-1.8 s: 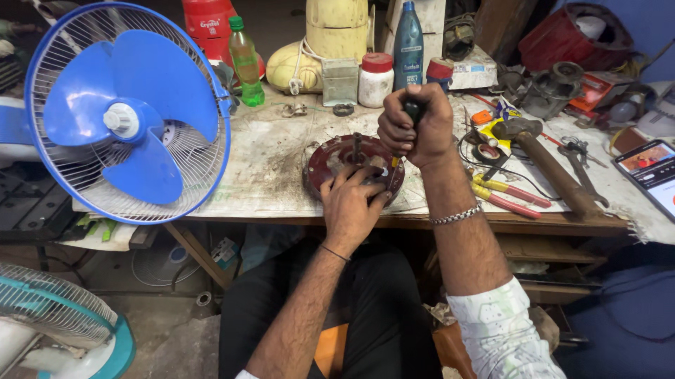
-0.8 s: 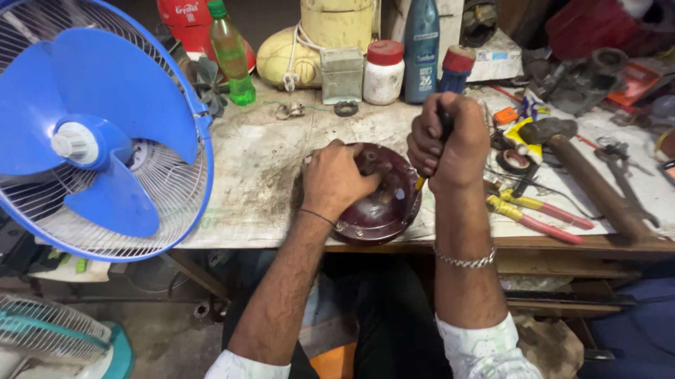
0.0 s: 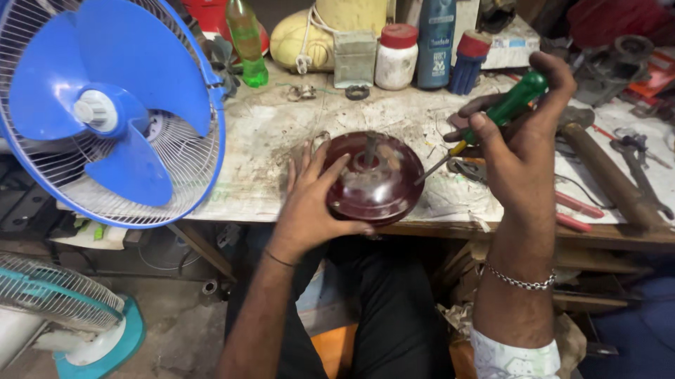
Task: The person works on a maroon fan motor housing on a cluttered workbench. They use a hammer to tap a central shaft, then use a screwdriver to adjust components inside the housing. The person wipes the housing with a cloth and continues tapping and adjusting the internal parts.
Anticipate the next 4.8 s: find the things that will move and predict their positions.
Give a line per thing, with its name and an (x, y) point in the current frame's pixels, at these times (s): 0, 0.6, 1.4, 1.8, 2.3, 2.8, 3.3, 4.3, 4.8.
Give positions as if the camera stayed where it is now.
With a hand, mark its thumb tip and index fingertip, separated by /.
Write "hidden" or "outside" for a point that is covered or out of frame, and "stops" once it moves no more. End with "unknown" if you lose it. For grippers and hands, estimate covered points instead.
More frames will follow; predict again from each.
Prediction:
maroon fan motor housing: (370, 179) (372, 170) (370, 169) (368, 171) (365, 165) (360, 165) (360, 167) (359, 165) (356, 163)
green-handled screwdriver: (488, 123) (466, 137) (451, 139) (428, 139) (418, 138) (404, 142) (449, 135) (416, 143) (411, 125)
left hand: (367, 234)/(342, 155) (413, 215)/(408, 191) (409, 210)/(407, 196) (403, 203)/(396, 191) (377, 150)/(348, 122) (376, 153)/(342, 123) (375, 152)/(340, 116) (380, 159)/(348, 145) (367, 150)/(342, 124)
right hand: (475, 116)/(535, 63) (461, 128)/(505, 75) (430, 138)/(471, 86) (451, 84)/(420, 74) (437, 77)/(426, 120) (439, 74)/(444, 115) (501, 69)/(470, 113) (449, 80)/(456, 116) (436, 62)/(424, 110)

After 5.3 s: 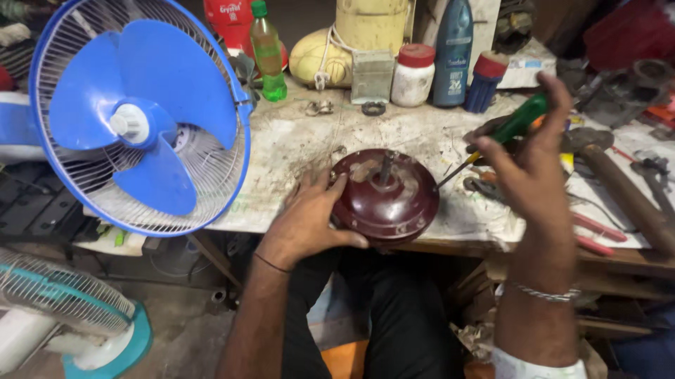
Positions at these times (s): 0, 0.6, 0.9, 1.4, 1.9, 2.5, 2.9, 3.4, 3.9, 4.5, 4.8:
green-handled screwdriver: (496, 141) (475, 174) (471, 172) (443, 177) (437, 168) (417, 153) (393, 153) (387, 178) (443, 186) (472, 173) (458, 192)
left hand: (367, 238)/(347, 164) (422, 240)/(411, 223) (419, 239)/(409, 224) (413, 232)/(410, 221) (409, 196)/(377, 155) (408, 171)/(375, 146) (403, 171)/(371, 138) (403, 174)/(366, 141) (402, 179)/(364, 140) (379, 175)/(373, 154) (380, 177)/(372, 167)
right hand: (485, 142)/(545, 75) (455, 168)/(508, 110) (446, 172)/(500, 112) (415, 187)/(464, 126) (455, 107)/(444, 141) (460, 93)/(438, 135) (431, 99)/(418, 142) (471, 119)/(470, 160) (506, 120)/(495, 138) (467, 177)/(485, 165) (503, 201)/(511, 195)

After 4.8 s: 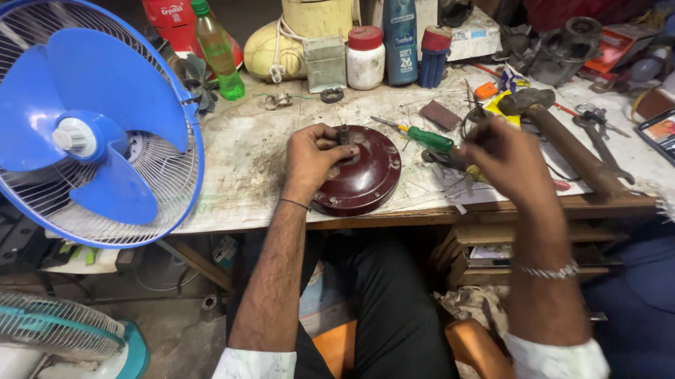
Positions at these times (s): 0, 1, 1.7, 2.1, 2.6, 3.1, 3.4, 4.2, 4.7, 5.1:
maroon fan motor housing: (349, 169) (345, 180) (332, 182) (327, 185) (331, 185) (337, 181) (334, 183) (329, 186) (329, 186) (345, 185)
stained beige cloth: (480, 311) (516, 340) (417, 252) (404, 255) (401, 248) (402, 222) (405, 242) (411, 248) (480, 293) (510, 312)
left hand: (353, 149)/(344, 141) (348, 155)/(339, 149) (329, 149)/(312, 121) (335, 152)/(311, 121) (345, 150)/(314, 124) (347, 159)/(317, 129) (339, 157)/(316, 126) (394, 178)/(380, 144) (493, 237)/(479, 194) (351, 133)/(351, 115)
right hand: (463, 155)/(470, 150) (489, 295)/(501, 293) (324, 136)/(312, 105) (337, 141)/(348, 135) (352, 142)/(341, 134) (379, 118)/(387, 92) (356, 134)/(357, 116) (413, 122)/(435, 98) (553, 204)/(562, 193) (558, 331)/(563, 304)

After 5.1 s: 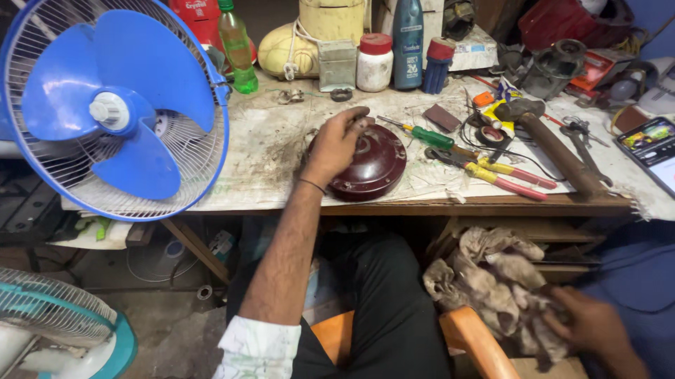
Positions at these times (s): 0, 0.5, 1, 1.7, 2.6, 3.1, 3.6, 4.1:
stained beige cloth: (498, 286) (494, 295) (514, 318) (504, 322) stops
wooden-handled hammer: (552, 144) (552, 144) (552, 144) (558, 148) (494, 110) (418, 128) (417, 135) (454, 120)
left hand: (365, 118)/(365, 104) (372, 124)/(362, 120) (364, 120)/(367, 117) (369, 122)/(368, 120) (394, 171)/(349, 147) (391, 170)/(331, 132) (389, 169)/(327, 134) (359, 130)/(355, 113)
right hand: (539, 311)/(544, 286) (523, 292)/(525, 282) (466, 306)/(458, 296) (578, 225)/(582, 223) (485, 121)/(490, 99) (416, 145)/(410, 109) (416, 150)/(396, 106) (435, 128)/(436, 85)

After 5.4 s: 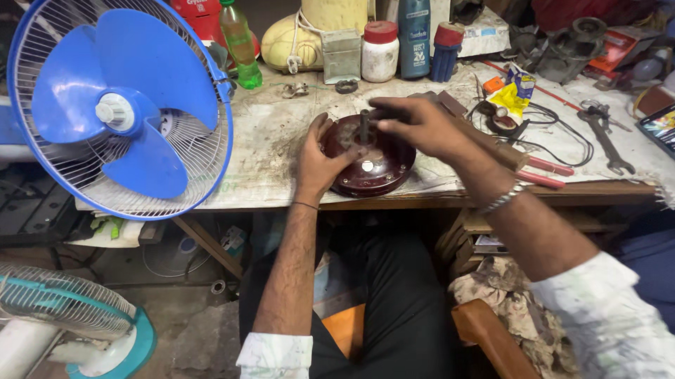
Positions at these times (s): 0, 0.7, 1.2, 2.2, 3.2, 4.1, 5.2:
wooden-handled hammer: (477, 137) (477, 137) (477, 137) (477, 137) (459, 134) (442, 116) (430, 103)
left hand: (368, 150)/(325, 109) (328, 132)/(317, 108) (321, 133)/(315, 107) (322, 135)/(315, 108) (318, 137)/(313, 111) (377, 197)/(346, 130) (406, 176)/(343, 128)
right hand: (381, 128)/(372, 104) (363, 134)/(359, 106) (356, 133)/(352, 119) (362, 126)/(364, 112) (421, 102)/(437, 93) (423, 131)/(430, 102) (395, 110)/(395, 81)

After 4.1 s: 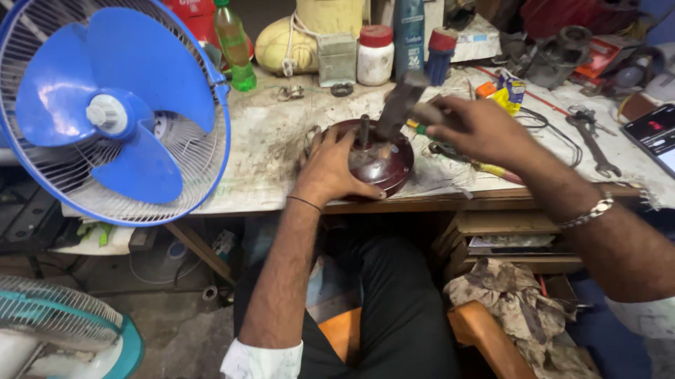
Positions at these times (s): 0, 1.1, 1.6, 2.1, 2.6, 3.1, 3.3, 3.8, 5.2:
green-handled screwdriver: (420, 127) (420, 127) (420, 127) (420, 127) (420, 127) (420, 127) (420, 127) (429, 122) (447, 106)
wooden-handled hammer: (443, 120) (433, 108) (449, 113) (438, 120) (444, 89) (487, 107) (485, 119) (493, 123) (493, 123)
left hand: (380, 200)/(348, 133) (409, 179)/(345, 132) (407, 176)/(345, 131) (396, 166)/(328, 134) (398, 165)/(337, 148) (364, 126)/(359, 106) (367, 124)/(360, 114) (375, 122)/(368, 105) (376, 185)/(371, 142)
right hand: (426, 134)/(432, 106) (399, 114)/(399, 86) (411, 115)/(409, 81) (399, 126)/(398, 100) (409, 91)/(403, 70) (433, 109)/(434, 86) (446, 117)/(440, 102) (437, 136)/(445, 122) (411, 114)/(410, 66)

